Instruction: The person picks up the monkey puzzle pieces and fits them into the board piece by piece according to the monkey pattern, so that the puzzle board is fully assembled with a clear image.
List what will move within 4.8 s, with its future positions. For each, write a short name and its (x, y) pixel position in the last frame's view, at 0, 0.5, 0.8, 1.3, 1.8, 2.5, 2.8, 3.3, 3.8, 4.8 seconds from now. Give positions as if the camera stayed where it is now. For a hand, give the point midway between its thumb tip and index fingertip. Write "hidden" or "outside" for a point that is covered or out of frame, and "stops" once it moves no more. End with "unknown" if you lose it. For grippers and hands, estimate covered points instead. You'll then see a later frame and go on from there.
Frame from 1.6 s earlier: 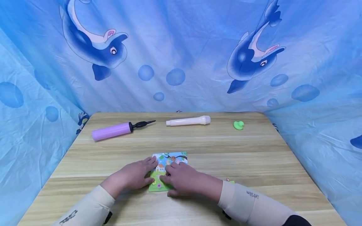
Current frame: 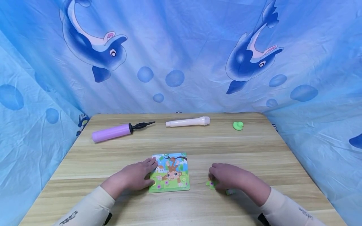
green puzzle piece with pink flower: (212, 184) (206, 181) (200, 178) (177, 179) (169, 180) (167, 185) (166, 186) (169, 185) stops
green puzzle corner piece with peach patch: (231, 191) (231, 191) (231, 191) (231, 191) (231, 191) (231, 191) (231, 191) (231, 191) (231, 191) (226, 183)
right hand: (212, 186) (205, 183) (199, 180) (177, 180) (165, 182) (164, 187) (166, 186) (175, 188) (202, 178) (224, 186)

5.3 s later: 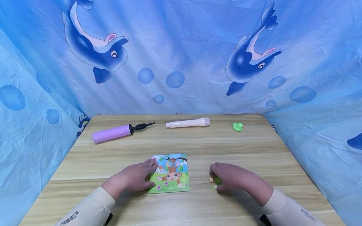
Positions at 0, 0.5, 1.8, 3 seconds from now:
monkey puzzle board: (170, 173) (170, 173) (170, 173) (176, 169)
green puzzle piece with pink flower: (169, 186) (169, 186) (169, 186) (177, 181)
green puzzle corner piece with peach patch: (215, 182) (194, 180) (183, 186) hidden
right hand: (213, 186) (190, 183) (177, 192) (186, 189)

